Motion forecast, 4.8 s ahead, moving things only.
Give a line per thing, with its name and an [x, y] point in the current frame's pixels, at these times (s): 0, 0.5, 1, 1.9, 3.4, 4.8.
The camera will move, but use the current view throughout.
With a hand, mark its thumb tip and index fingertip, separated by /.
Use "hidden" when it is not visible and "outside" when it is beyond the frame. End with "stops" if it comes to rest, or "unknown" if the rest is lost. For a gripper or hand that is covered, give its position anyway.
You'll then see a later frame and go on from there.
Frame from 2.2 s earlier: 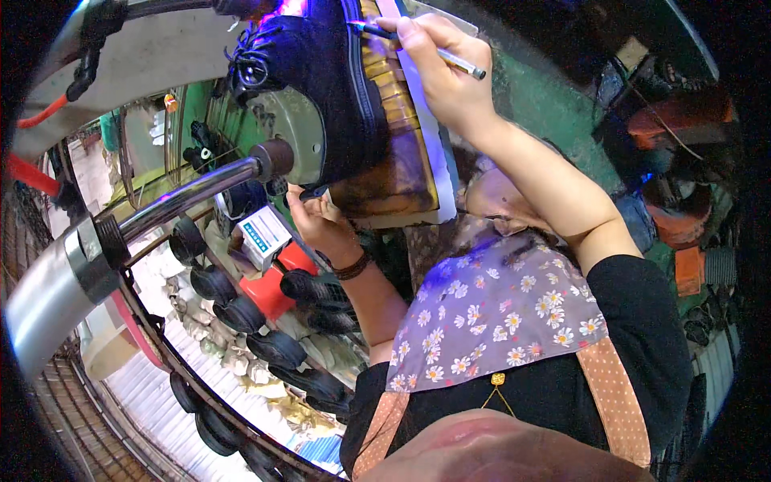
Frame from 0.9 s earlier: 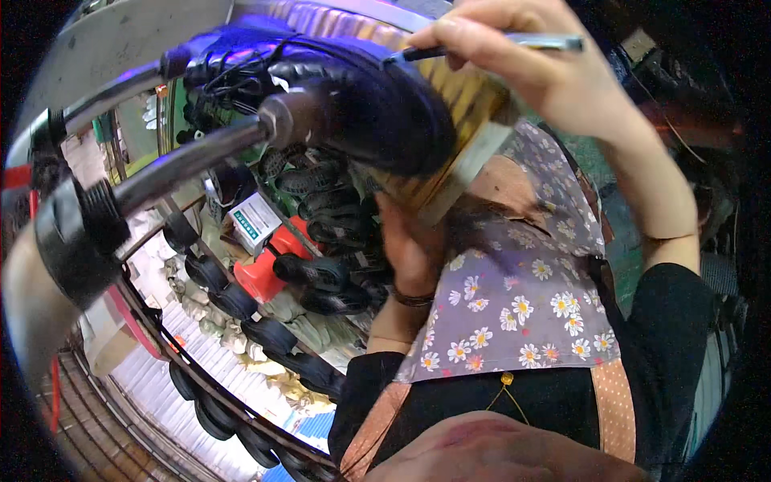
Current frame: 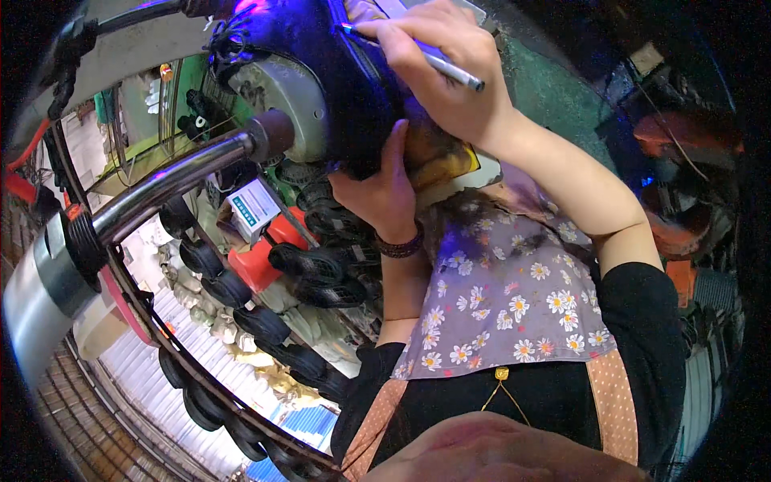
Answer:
marking pen: [416, 55] [242, 87] [356, 104] hidden hidden [487, 145]
black leather shoe upper on a last: [301, 78] [273, 33] [269, 34] outside hidden hidden
black rubber sole: [371, 78] [339, 36] outside [297, 52] [298, 56] [334, 29]
yellow padded swivel platform of the shoe press: [416, 114] [394, 53] [407, 30] [357, 61] [343, 67] [344, 64]
left hand: [401, 123]/[347, 119] [355, 145]/[325, 121] [380, 116]/[316, 111] [404, 152]/[306, 150] [384, 103]/[304, 112] [305, 158]/[358, 101]
right hand: [391, 40]/[381, 23] [266, 149]/[259, 120] [308, 109]/[317, 41] [612, 46]/[592, 4] unknown

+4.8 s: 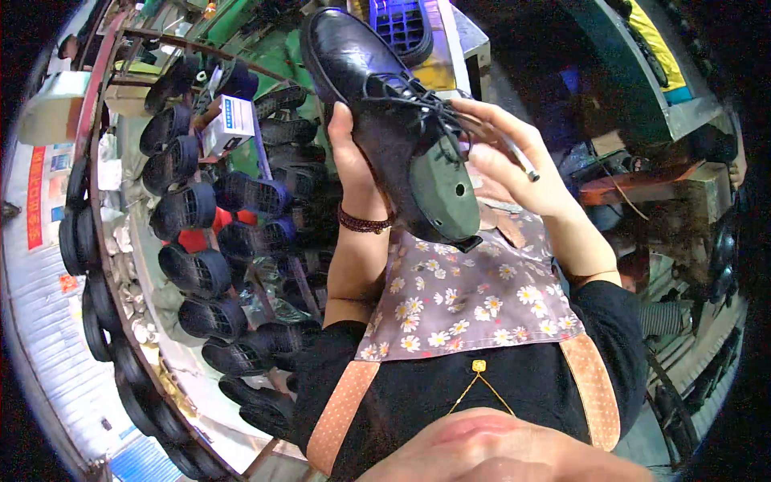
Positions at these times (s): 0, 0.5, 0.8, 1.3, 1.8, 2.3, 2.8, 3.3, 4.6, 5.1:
marking pen: [500, 142] hidden hidden hidden hidden [490, 160] hidden hidden [526, 60] [523, 28]
black leather shoe upper on a last: [398, 127] [511, 127] [491, 136] [402, 104] [404, 135] [396, 162] [450, 146] [486, 147] [433, 38] [391, 15]
black rubber sole: [400, 22] [400, 22] [398, 31] [278, 52] [294, 113] [298, 124] [368, 122] [433, 151] [445, 77] [434, 60]
yellow padded swivel platform of the shoe press: [428, 42] [428, 42] [428, 42] [428, 42] [428, 42] [428, 42] [428, 42] [428, 42] [428, 42] [462, 87]
left hand: [318, 105]/[394, 77] [364, 2]/[325, 0] [372, 7]/outside [269, 103]/[262, 60] [330, 197]/[282, 132] [345, 190]/[295, 149] [298, 225]/[337, 102] [398, 202]/[405, 72] [393, 95]/[375, 71] [344, 122]/[337, 104]
right hand: [473, 153]/[452, 100] [543, 226]/[499, 151] [524, 224]/[510, 145] [451, 220]/[464, 103] [448, 252]/[461, 137] [446, 256]/[466, 156] [474, 212]/[468, 138] [506, 169]/[476, 155] [533, 62]/[528, 26] [520, 8]/[505, 4]

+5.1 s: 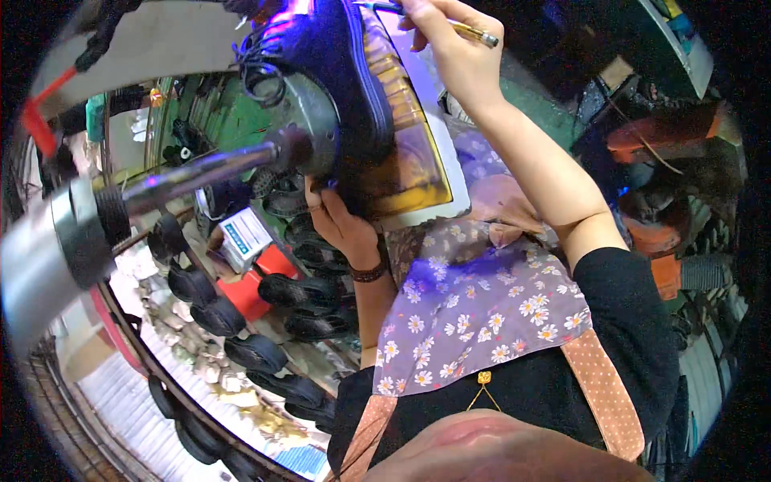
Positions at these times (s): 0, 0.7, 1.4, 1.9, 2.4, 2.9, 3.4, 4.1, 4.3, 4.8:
marking pen: [434, 22] [419, 96] [422, 81] [436, 117] [413, 118] [391, 119] [246, 153] hidden hidden hidden
black leather shoe upper on a last: [307, 72] [300, 106] [286, 112] [306, 139] [300, 110] [284, 128] [266, 96] [395, 23] outside hidden
black rubber sole: [371, 90] [367, 123] [326, 138] [378, 159] [339, 129] [345, 131] [324, 91] [315, 108] [298, 95] [292, 99]
yellow padded swivel platform of the shoe press: [404, 120] [405, 154] [356, 146] [408, 160] [360, 146] [388, 168] [371, 105] [371, 114] [338, 101] [333, 99]
left hand: [322, 188]/[310, 169] [327, 218]/[321, 198] [396, 255]/[364, 154] [326, 234]/[340, 199] [431, 238]/[352, 153] [369, 174]/[330, 169] [339, 195]/[310, 180] [370, 159]/[299, 159] [363, 166]/[293, 172] [342, 167]/[278, 170]
right hand: [418, 3]/[403, 4] [395, 85]/[393, 80] [399, 53]/[395, 50] [406, 119]/[403, 119] outside/[431, 5] [364, 115]/[367, 102] [286, 205]/[263, 185] [528, 15]/outside unknown

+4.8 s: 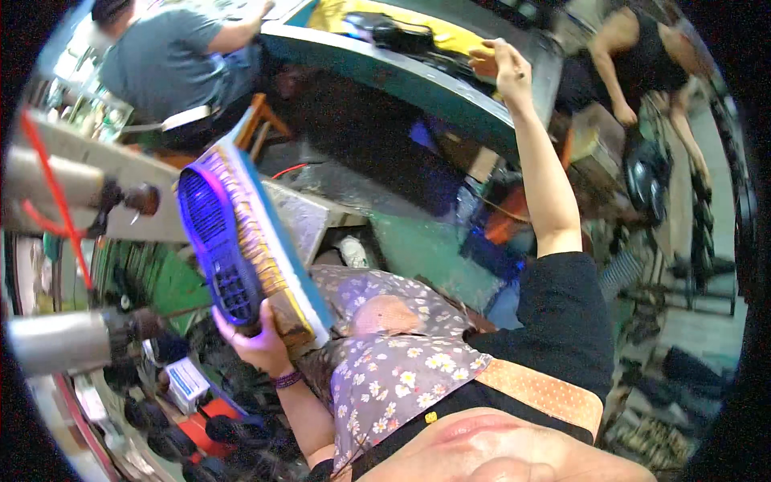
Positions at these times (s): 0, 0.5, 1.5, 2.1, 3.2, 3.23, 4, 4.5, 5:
black leather shoe upper on a last: hidden [610, 123] [258, 322] [262, 290] [275, 307] [275, 315] [281, 319] [309, 304] [287, 210]
black rubber sole: [223, 247] [227, 245] [225, 194] [225, 194] [198, 298] [199, 306] [256, 336] [292, 328] [269, 255]
yellow padded swivel platform of the shoe press: [253, 247] [256, 243] [241, 212] stops
left hand: [265, 301]/[215, 305] [260, 282]/[245, 290] [221, 318]/[243, 280] [231, 299]/[241, 271] [218, 344]/[201, 316] [224, 353]/[203, 322] [259, 402]/[224, 322] [272, 393]/[258, 292] [257, 216]/[227, 195]
right hand: [498, 42]/[486, 40] [602, 150]/[599, 130] [317, 340]/[268, 282] [314, 332]/[281, 261] [350, 350]/[310, 283] [348, 353]/[306, 287] [353, 355]/[328, 295] [340, 301]/[323, 305] [251, 209]/[256, 190]

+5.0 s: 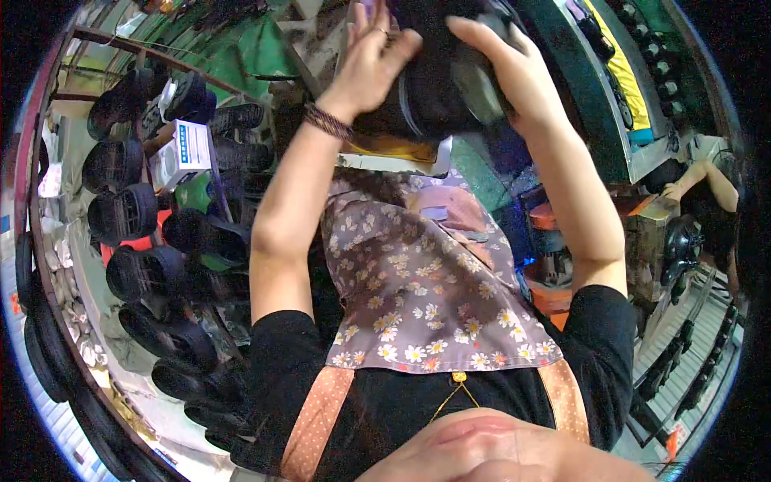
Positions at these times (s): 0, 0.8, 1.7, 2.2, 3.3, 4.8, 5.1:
marking pen: hidden [443, 107] [496, 69] [465, 95] [434, 78] [462, 94] [325, 27]
black leather shoe upper on a last: [458, 66] [401, 70] [330, 52] [313, 55] [378, 30] [347, 57] [386, 10]
black rubber sole: [398, 90] [405, 106] [380, 95] [362, 102] [405, 70] [405, 90] [414, 51]
yellow padded swivel platform of the shoe press: [398, 145] [398, 145] [390, 131] [371, 152] [387, 111] [418, 150] [428, 85]
left hand: [402, 49]/[380, 8] [350, 96]/[340, 77] [275, 144]/[265, 129] [263, 155]/[262, 163] [324, 187]/[282, 125] [389, 133]/[322, 94] [374, 127]/[317, 92]
right hand: [454, 30]/[453, 22] [406, 110]/[463, 50] [489, 42]/[470, 36] [459, 74]/[450, 70] [435, 57]/[435, 47] [430, 74]/[441, 52] [321, 85]/[317, 47]

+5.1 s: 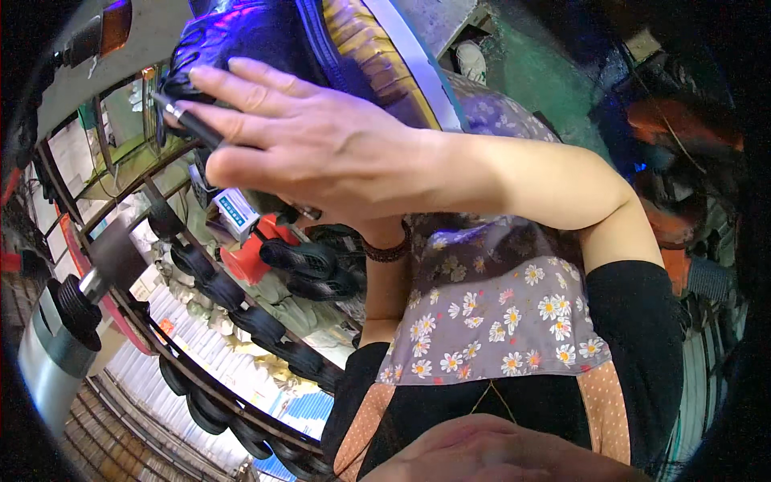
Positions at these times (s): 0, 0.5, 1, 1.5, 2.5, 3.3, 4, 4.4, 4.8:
marking pen: [211, 136] [213, 114] hidden hidden hidden hidden hidden hidden hidden
black leather shoe upper on a last: [241, 54] [251, 43] outside outside outside hidden hidden hidden hidden
black rubber sole: [323, 48] [334, 42] [324, 20] outside [284, 54] [256, 39] outside outside outside
yellow padded swivel platform of the shoe press: [379, 60] [389, 50] [387, 20] [395, 1] [350, 52] [334, 27] outside stops
left hand: [341, 159]/[288, 124] [379, 119]/[272, 131] [410, 47]/[280, 78] [421, 58]/[283, 84] [387, 154]/[265, 166] [335, 144]/[249, 154] outside [440, 451]/[457, 463] [399, 187]/[373, 174]
right hand: [254, 183]/[219, 165] [269, 158]/[232, 146] outside [615, 8]/outside [650, 42]/outside unknown

